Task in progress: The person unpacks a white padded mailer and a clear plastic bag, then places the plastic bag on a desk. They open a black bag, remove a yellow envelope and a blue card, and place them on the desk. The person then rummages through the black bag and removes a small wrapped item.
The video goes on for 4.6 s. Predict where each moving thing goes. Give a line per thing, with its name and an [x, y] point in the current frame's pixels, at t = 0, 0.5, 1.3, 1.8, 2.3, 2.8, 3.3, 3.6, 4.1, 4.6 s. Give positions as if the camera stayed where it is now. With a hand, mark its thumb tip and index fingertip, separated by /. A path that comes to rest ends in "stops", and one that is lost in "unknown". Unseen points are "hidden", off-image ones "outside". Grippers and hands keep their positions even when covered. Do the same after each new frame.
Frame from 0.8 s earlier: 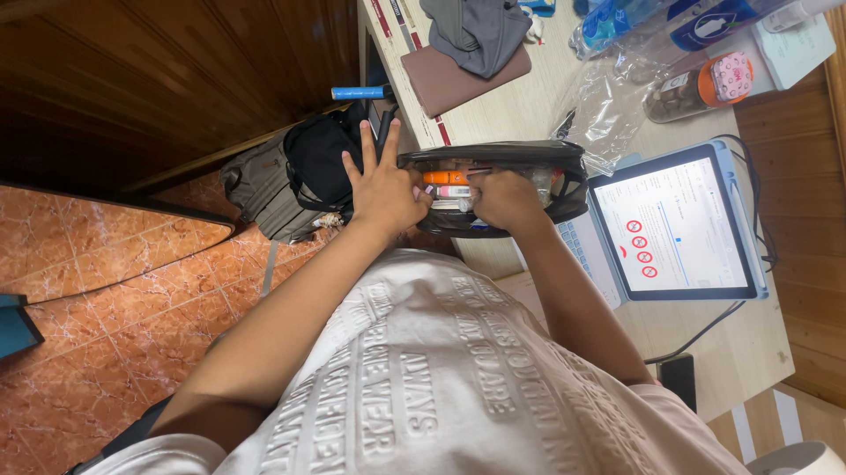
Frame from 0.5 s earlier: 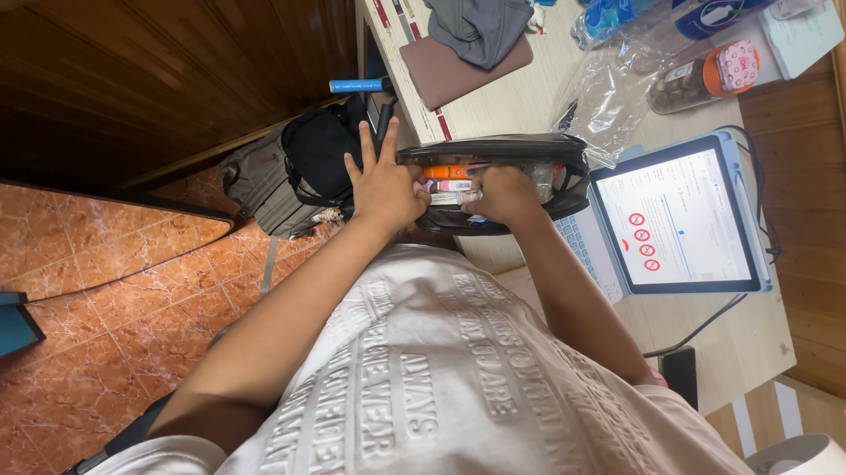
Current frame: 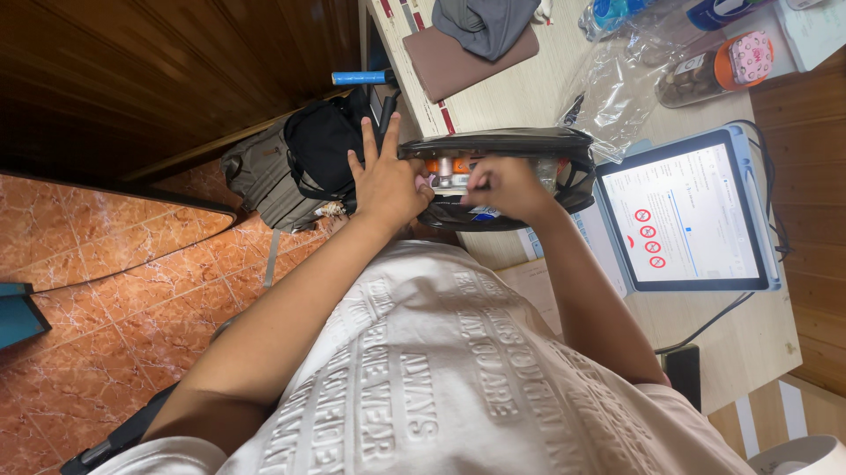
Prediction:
black zippered bag: [494, 179] [498, 176] [518, 179] [531, 167] [602, 142] stops
small plastic-wrapped item: [545, 173] [543, 172] [540, 171] [522, 176] [508, 167] [525, 134] [511, 139] [500, 137] [495, 148] [506, 168]
blue and white packet: [485, 212] [496, 195] [516, 186] [516, 186] [516, 186] [516, 186] hidden hidden hidden hidden
left hand: [422, 194]/[423, 181] [419, 193]/[423, 179] [530, 188]/[511, 183] [506, 191]/[493, 177] [485, 175]/[490, 183] [481, 105]/[492, 110] [470, 104]/[506, 103] [476, 117]/[522, 115] [488, 125]/[506, 118] [539, 186]/[530, 158]
right hand: [466, 199]/[471, 188] [518, 175]/[518, 170] [561, 198]/[547, 191] [614, 204]/[614, 187] [547, 172]/[536, 142] [545, 179]/[562, 169] [525, 185]/[544, 178] [528, 187]/[533, 183] [520, 167]/[529, 161] [561, 148]/[519, 141]

